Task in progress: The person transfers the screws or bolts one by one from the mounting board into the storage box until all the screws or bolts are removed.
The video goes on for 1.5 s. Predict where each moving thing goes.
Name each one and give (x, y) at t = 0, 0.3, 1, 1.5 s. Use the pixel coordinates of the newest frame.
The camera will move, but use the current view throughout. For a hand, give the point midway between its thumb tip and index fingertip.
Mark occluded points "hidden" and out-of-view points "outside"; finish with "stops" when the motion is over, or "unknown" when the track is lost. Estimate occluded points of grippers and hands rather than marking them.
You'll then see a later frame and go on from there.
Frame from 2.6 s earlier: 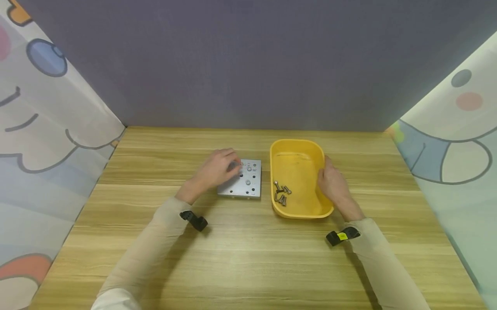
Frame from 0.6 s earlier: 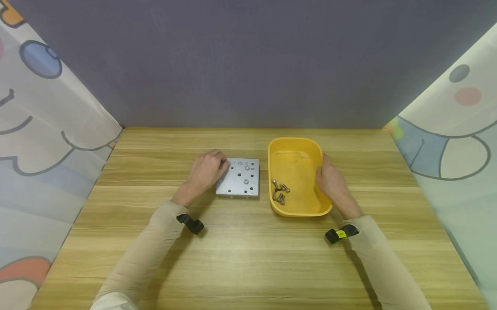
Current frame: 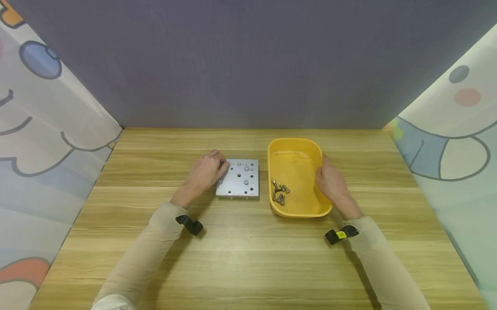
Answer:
left hand: (224, 163) (224, 163) (226, 155) (235, 154)

